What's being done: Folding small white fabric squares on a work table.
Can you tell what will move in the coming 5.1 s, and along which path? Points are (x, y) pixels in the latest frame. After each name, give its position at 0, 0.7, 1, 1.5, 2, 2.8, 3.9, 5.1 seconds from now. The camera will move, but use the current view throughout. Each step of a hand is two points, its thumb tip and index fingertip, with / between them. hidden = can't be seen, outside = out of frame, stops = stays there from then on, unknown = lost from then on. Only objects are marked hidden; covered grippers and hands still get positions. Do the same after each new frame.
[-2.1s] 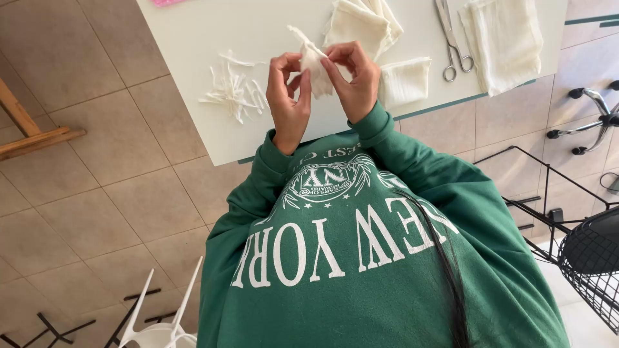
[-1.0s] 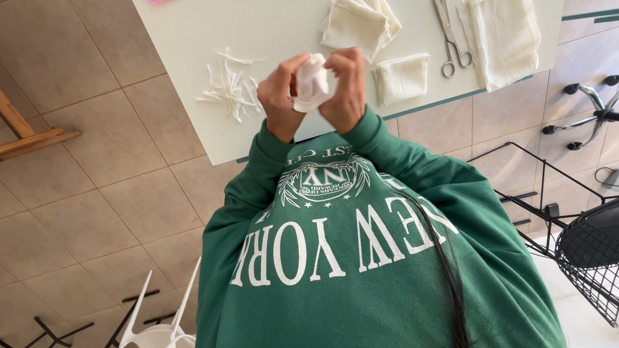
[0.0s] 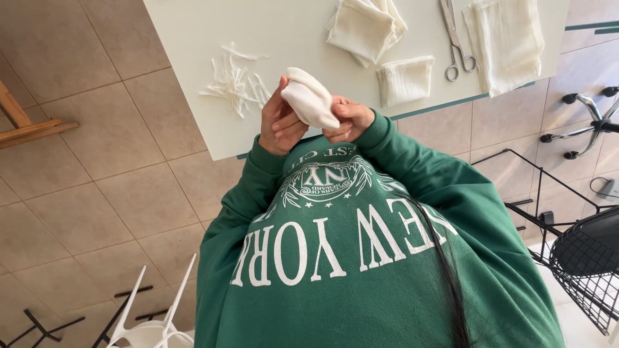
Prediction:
small white fabric pouch: (309, 99) (320, 97) (323, 102) (320, 109) (324, 87) (323, 96) (309, 104) (305, 112)
left hand: (278, 84)/(310, 85) (282, 92)/(310, 87) (298, 107)/(313, 99) (289, 91)/(303, 84) (303, 85)/(308, 69) (305, 119)/(304, 90) (313, 97)/(308, 84) (300, 98)/(295, 96)
right hand: (340, 107)/(323, 110) (352, 83)/(320, 92) (342, 79)/(326, 96) (352, 110)/(327, 112) (345, 104)/(322, 96) (336, 107)/(318, 101) (311, 102)/(314, 92) (327, 103)/(324, 79)

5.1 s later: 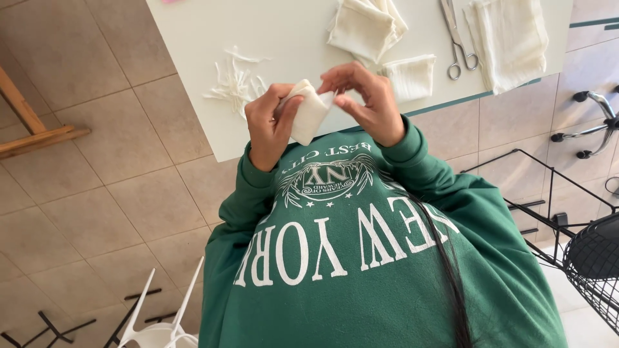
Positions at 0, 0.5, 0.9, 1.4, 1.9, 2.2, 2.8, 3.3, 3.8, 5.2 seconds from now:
small white fabric pouch: (308, 111) (314, 104) (314, 114) (317, 119) (319, 119) (317, 121) (327, 94) (331, 93) (391, 78) (387, 77)
left hand: (302, 97)/(298, 96) (298, 99)/(300, 91) (295, 90)/(295, 115) (306, 92)/(302, 118) (307, 94)/(299, 122) (311, 86)/(297, 114) (308, 92)/(308, 86) (306, 82)/(304, 89) (382, 89)/(373, 60) (379, 67)/(379, 66)
right hand: (329, 101)/(326, 78) (336, 94)/(349, 91) (329, 87)/(339, 89) (308, 100)/(314, 97) (313, 100)/(318, 97) (311, 96)/(320, 95) (347, 65)/(355, 84) (348, 71)/(352, 74) (404, 58)/(415, 66) (379, 79)/(396, 61)

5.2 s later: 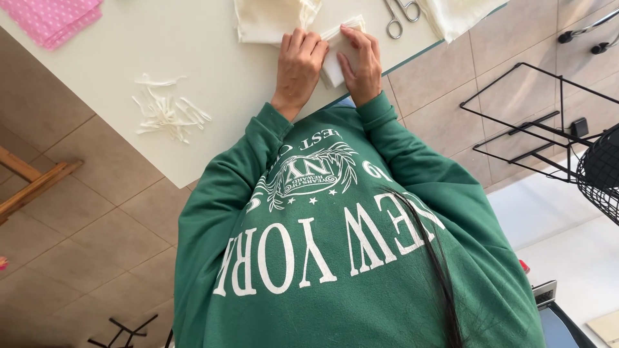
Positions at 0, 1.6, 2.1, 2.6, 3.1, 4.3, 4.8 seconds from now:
small white fabric pouch: (338, 54) (350, 59) stops
small white fabric pouch: (268, 19) (268, 19) (268, 19) (268, 19) (268, 19) (289, 14) (284, 10)
long silver scissors: (397, 8) (413, 15) (424, 43) (438, 77) (430, 68) outside (221, 140)
left hand: (325, 44)/(325, 43) (369, 36)/(369, 32) (373, 31)/(374, 26) (365, 31)/(368, 26) (366, 43)/(369, 39) outside (290, 45)/(298, 34)
right hand: (336, 52)/(347, 29) (386, 11)/(398, 8) (392, 25)/(398, 29) (391, 129)/(375, 93) (386, 98)/(373, 102) (413, 20)/outside (303, 24)/(304, 8)

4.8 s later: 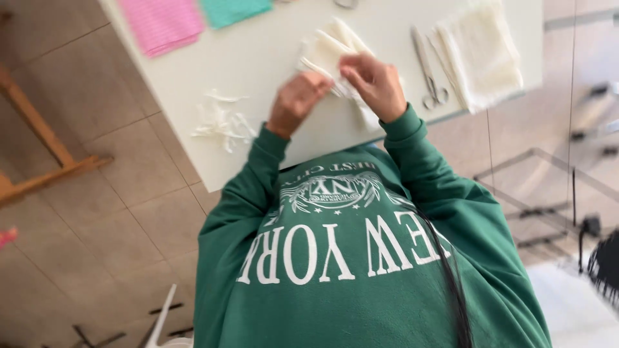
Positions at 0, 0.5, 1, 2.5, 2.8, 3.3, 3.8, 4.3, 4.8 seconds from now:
small white fabric pouch: (327, 60) (381, 117) (277, 84) (297, 129) (296, 130) (297, 127) (300, 146) (295, 154) (279, 151)
left hand: (325, 87)/(335, 80) (360, 130)/(361, 129) (282, 77)/(270, 81) (264, 121)/(292, 116) (266, 125)/(294, 120) (276, 140)/(295, 127) (280, 127)/(274, 123) (282, 151)/(272, 154) (278, 161)/(261, 155)
right hand: (340, 72)/(342, 61) (398, 109)/(403, 108) (291, 108)/(282, 110) (331, 120)/(321, 124) (332, 104)/(302, 140) (305, 98)/(311, 124) (326, 119)/(341, 144) (326, 135)/(337, 137) (316, 141)/(323, 132)

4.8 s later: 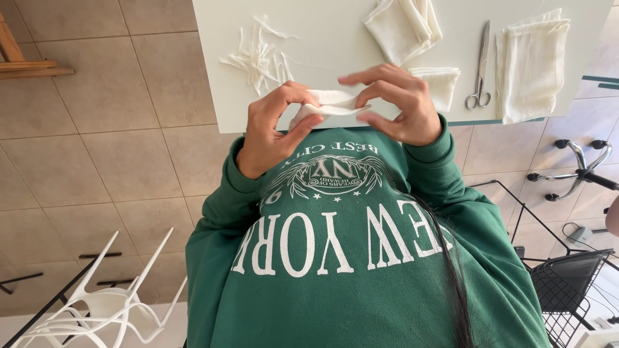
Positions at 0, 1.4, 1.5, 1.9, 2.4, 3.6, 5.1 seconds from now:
small white fabric pouch: (331, 109) (326, 107) (327, 107) (342, 89) (365, 80) (453, 61) (461, 69)
small white fabric pouch: (394, 31) (394, 31) (394, 31) (394, 31) (394, 31) (394, 31) (405, 6)
left hand: (324, 120)/(312, 107) (291, 96)/(300, 94) (289, 97)/(299, 96) (296, 81)/(304, 77) (317, 79)/(313, 76) (422, 84)/(411, 68) (397, 31)/(400, 24)
right hand: (354, 115)/(364, 109) (338, 104)/(349, 99) (342, 99)/(354, 95) (360, 74)/(376, 53) (374, 60)/(392, 53) (435, 54)/(461, 44) (397, 5)/(410, 2)

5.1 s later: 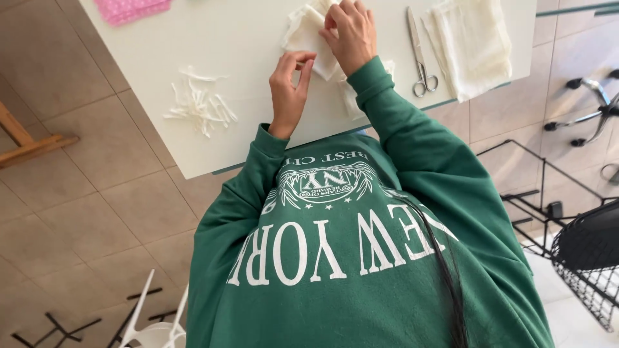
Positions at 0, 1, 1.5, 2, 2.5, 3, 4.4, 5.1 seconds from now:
small white fabric pouch: (312, 41) (260, 75) (264, 65) (283, 73) (277, 104) (279, 126) (286, 132) (280, 123)
left hand: (315, 63)/(316, 57) (265, 77)/(248, 62) (284, 83)/(278, 75) (281, 98)/(279, 94) (292, 94)/(269, 86) (296, 123)/(270, 126) (294, 149)/(296, 143) (246, 118)/(274, 121)
right hand: (322, 27)/(331, 23) (292, 81)/(289, 62) (299, 72)/(292, 58) (288, 82)/(289, 49) (277, 101)/(284, 90) (288, 104)/(284, 96) (289, 108)/(278, 95) (320, 123)/(288, 120)

